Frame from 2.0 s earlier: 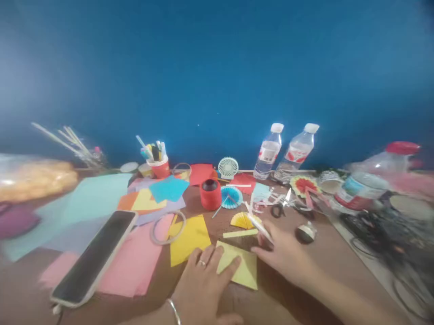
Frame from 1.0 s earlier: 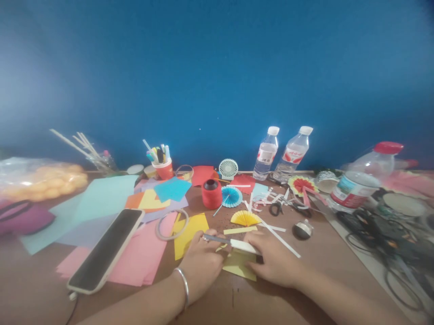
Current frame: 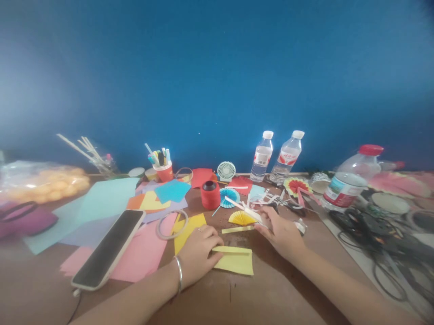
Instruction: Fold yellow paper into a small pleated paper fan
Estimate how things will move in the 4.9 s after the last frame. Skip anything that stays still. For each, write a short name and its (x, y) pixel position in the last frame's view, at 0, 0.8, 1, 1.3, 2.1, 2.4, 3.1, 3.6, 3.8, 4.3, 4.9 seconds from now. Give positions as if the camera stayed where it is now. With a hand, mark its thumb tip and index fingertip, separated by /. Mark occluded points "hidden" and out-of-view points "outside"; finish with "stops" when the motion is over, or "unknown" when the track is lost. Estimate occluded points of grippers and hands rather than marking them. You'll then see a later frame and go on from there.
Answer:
white-handled craft knife: (251, 213) (273, 219) stops
pale yellow paper sheet: (233, 259) (234, 258) (232, 249) (237, 237) (236, 238) (235, 237) (237, 240) (235, 239) (238, 237) (233, 244) (232, 243)
left hand: (221, 252)/(224, 249) (230, 253)/(232, 242) (224, 238)/(225, 245) (230, 228)/(231, 232) (229, 229)/(234, 232) (227, 226)/(231, 230) (218, 228)/(219, 232) (226, 227)/(229, 230) (217, 225)/(221, 226) (223, 233)/(226, 236) (220, 233)/(224, 235)
right hand: (259, 225)/(259, 215) (238, 247)/(236, 257) (243, 238)/(243, 246) (254, 225)/(250, 223) (255, 228)/(252, 223) (246, 224)/(241, 223) (246, 232)/(243, 236) (243, 229)/(241, 234) (246, 229)/(242, 232) (240, 237)/(237, 242) (242, 237)/(239, 242)

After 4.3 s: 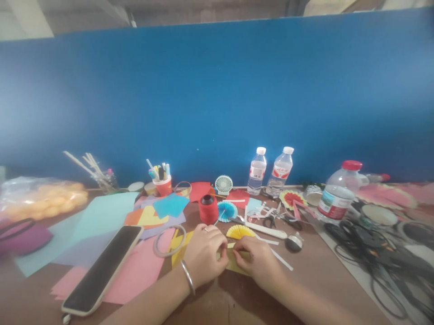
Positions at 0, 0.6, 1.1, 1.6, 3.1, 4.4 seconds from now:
white-handled craft knife: (265, 230) (265, 230) (265, 230) hidden (270, 248) (242, 248)
pale yellow paper sheet: (232, 260) (231, 259) (240, 252) (226, 240) (227, 271) (221, 254)
left hand: (221, 248)/(224, 251) (219, 248)/(222, 250) (211, 235)/(216, 233) (215, 233)/(218, 237) (227, 259)/(231, 263) (227, 281)/(224, 245)
right hand: (239, 252)/(235, 257) (241, 252)/(238, 257) (249, 241)/(246, 246) (253, 230)/(253, 234) (268, 228)/(264, 224) (259, 252)/(251, 253)

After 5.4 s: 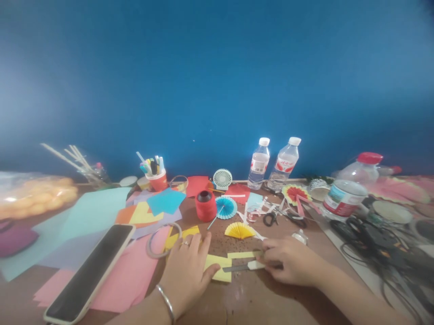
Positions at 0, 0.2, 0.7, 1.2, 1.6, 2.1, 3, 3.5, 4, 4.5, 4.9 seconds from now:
bright yellow paper square: (181, 240) (183, 249) (183, 249) (182, 236) stops
left hand: (217, 264)/(213, 238) (224, 285)/(224, 260) (199, 273)/(205, 248) (212, 257)/(211, 238) (226, 294)/(228, 266) (231, 299)/(236, 268) (232, 303)/(236, 270) (232, 303)/(235, 270) (234, 307)/(236, 271) (223, 286)/(224, 266) (223, 286)/(227, 264)
right hand: (273, 263)/(272, 271) (272, 263)/(268, 269) (273, 264)/(269, 269) (272, 264)/(272, 268) (273, 264)/(265, 267) (270, 266)/(266, 271) (266, 270)/(263, 270) (262, 266)/(262, 269) (262, 264)/(263, 268) (260, 263)/(259, 266) (260, 263)/(259, 266)

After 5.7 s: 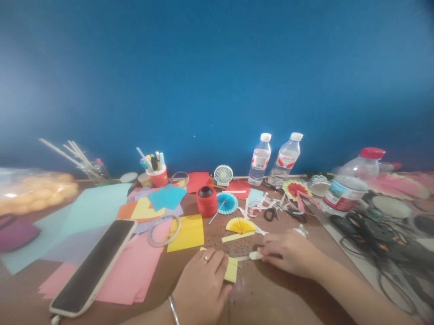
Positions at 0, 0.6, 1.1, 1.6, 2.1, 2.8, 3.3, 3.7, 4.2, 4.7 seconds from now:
pale yellow paper sheet: (224, 266) (224, 266) (223, 266) (222, 265) (222, 265) (232, 270) stops
left hand: (230, 284)/(233, 259) (229, 282)/(233, 259) (235, 299)/(231, 259) (222, 272)/(226, 257) (223, 274)/(229, 258) (231, 289)/(236, 262) (230, 291)/(235, 264) (232, 294)/(234, 264) (226, 283)/(230, 259) (226, 281)/(232, 260)

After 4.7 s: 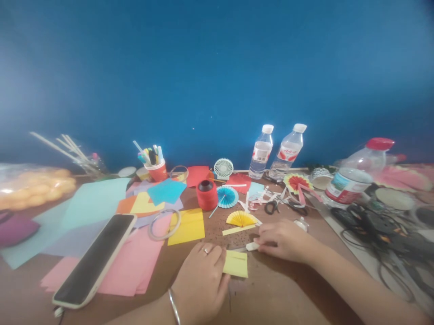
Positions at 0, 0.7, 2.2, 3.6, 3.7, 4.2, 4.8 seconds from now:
white-handled craft knife: (251, 246) (248, 246) (255, 244) (247, 241) (247, 242) (244, 240) (243, 240)
left hand: (226, 273)/(232, 253) (218, 264)/(223, 256) (231, 286)/(240, 253) (234, 299)/(238, 253) (236, 303)/(237, 253) (242, 317)/(235, 253) (242, 320)/(235, 251)
right hand: (261, 246)/(261, 248) (259, 245)/(260, 248) (265, 240)/(265, 245) (256, 239)/(258, 242) (256, 239)/(258, 243) (253, 238)/(256, 241) (252, 238)/(252, 240)

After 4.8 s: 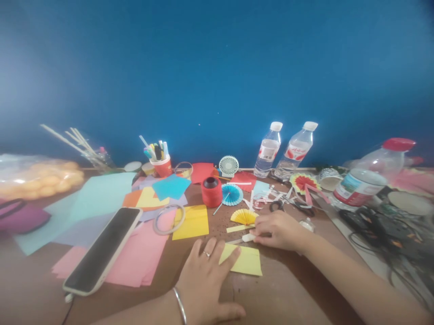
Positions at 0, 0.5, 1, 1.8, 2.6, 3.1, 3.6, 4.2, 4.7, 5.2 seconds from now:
white-handled craft knife: (247, 238) (247, 238) (246, 238) (240, 231) (274, 200) stops
pale yellow paper sheet: (241, 259) (240, 258) (240, 258) (240, 257) (242, 254) (212, 220) (163, 198) stops
bright yellow paper square: (191, 222) (191, 222) (191, 222) (191, 222) (191, 222) (191, 222) (193, 227) (230, 298) (228, 298) (225, 279)
pale yellow paper strip: hidden hidden hidden hidden hidden (234, 245) (235, 247) (252, 243) (275, 245) (253, 241)
left hand: (246, 317)/(239, 249) (247, 317)/(235, 249) (245, 320)/(236, 249) (245, 311)/(237, 251) (229, 267)/(229, 271) (195, 226)/(198, 228) (192, 238)/(194, 226) (212, 298)/(228, 274) (218, 295)/(226, 260) (227, 303)/(244, 271)
right hand: (257, 237)/(257, 239) (257, 236)/(258, 239) (255, 237)/(256, 238) (252, 232)/(250, 231) (244, 244)/(243, 242) (246, 240)/(246, 246) (247, 243)/(249, 248) (262, 239)/(258, 236) (243, 287)/(246, 288) (268, 245)/(264, 239)

